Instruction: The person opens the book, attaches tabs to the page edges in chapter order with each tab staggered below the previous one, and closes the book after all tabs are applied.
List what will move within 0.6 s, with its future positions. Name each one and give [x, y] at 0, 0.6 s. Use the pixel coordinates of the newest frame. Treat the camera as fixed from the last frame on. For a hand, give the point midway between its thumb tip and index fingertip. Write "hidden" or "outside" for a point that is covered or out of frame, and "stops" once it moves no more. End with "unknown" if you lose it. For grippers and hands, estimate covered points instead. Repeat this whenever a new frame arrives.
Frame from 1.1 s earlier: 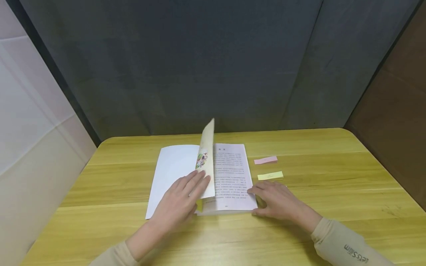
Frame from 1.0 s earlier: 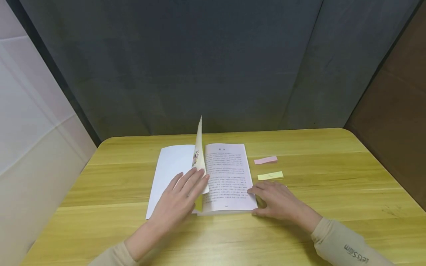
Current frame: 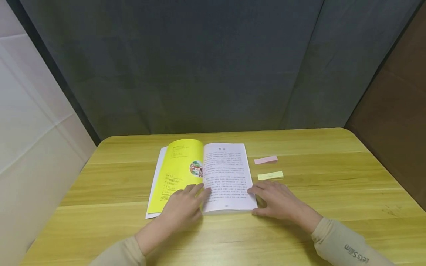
left hand: [195, 196] [203, 203]

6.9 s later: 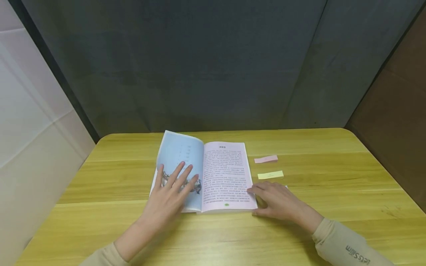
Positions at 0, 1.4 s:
left hand: [180, 188] [203, 203]

